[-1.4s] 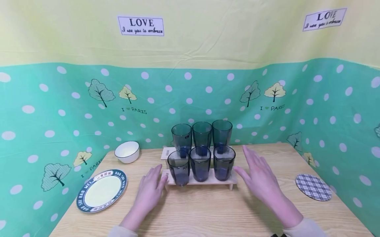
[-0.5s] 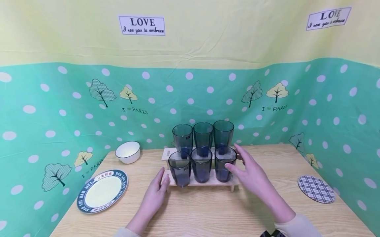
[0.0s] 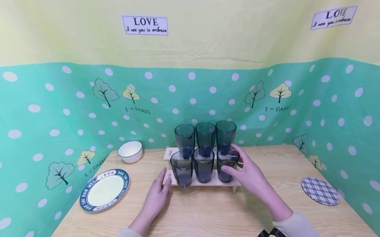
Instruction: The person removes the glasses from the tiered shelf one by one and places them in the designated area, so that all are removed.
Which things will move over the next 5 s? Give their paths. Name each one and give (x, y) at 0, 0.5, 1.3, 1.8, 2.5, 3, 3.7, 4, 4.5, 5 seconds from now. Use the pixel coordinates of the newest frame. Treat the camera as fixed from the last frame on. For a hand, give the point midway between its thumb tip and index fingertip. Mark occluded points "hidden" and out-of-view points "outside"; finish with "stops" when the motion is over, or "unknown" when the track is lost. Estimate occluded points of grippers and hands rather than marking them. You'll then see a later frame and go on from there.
smoky gray drinking glass: (227, 165) (227, 165) (238, 166) (249, 161) (254, 155) (252, 157) (249, 156) stops
right hand: (225, 154) (225, 156) (235, 156) (248, 151) (254, 148) (253, 150) (250, 150) (250, 150) (256, 143) (253, 134)

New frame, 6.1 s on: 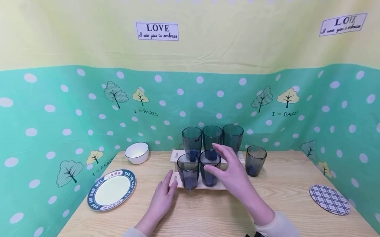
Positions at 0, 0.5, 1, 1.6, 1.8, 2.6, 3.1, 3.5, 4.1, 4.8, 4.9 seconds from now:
smoky gray drinking glass: (210, 168) (210, 168) (210, 168) (210, 168) (210, 168) (211, 170) (223, 168) (239, 167) (264, 164) (284, 163) (285, 163)
right hand: (207, 156) (205, 159) (206, 159) (206, 159) (206, 159) (208, 159) (220, 157) (236, 156) (263, 152) (286, 151) (288, 151)

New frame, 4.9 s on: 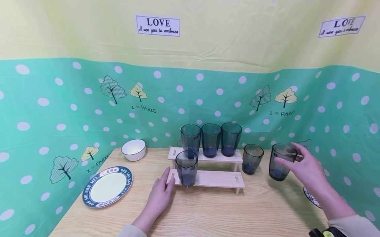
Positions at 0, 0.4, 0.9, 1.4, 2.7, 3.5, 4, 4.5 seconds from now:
smoky gray drinking glass: (281, 162) (280, 162) (275, 163) (271, 161) stops
right hand: (285, 150) (283, 151) (278, 153) (274, 152) (266, 144) (228, 150) (211, 154) (196, 156)

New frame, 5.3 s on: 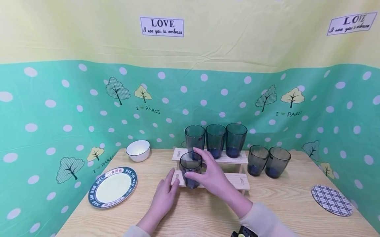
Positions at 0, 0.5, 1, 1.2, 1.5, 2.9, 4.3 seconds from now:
smoky gray drinking glass: (191, 170) (192, 170) (195, 173) (199, 174) (206, 176) (277, 175) (302, 168)
right hand: (187, 161) (186, 161) (190, 162) (194, 162) (201, 165) (277, 162) (308, 155)

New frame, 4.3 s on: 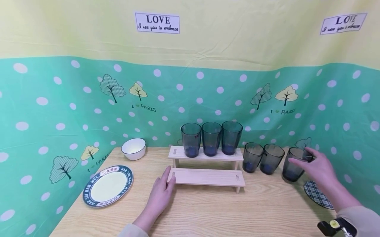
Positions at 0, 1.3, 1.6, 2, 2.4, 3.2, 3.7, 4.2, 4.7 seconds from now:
right hand: (301, 152) (294, 151) (295, 146) (278, 141) (262, 137) (241, 133) (232, 129) stops

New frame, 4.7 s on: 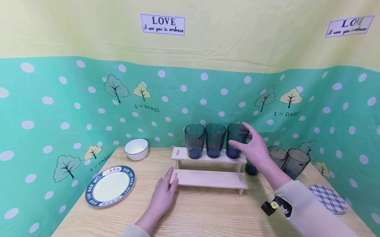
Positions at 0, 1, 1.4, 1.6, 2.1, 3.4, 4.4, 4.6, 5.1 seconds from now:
dark teal drinking glass: (237, 141) (255, 151) (260, 153) (262, 156) (263, 160) (261, 173) (260, 177) stops
right hand: (236, 130) (253, 140) (260, 143) (261, 145) (263, 150) (261, 164) (259, 168) (259, 169) (260, 162)

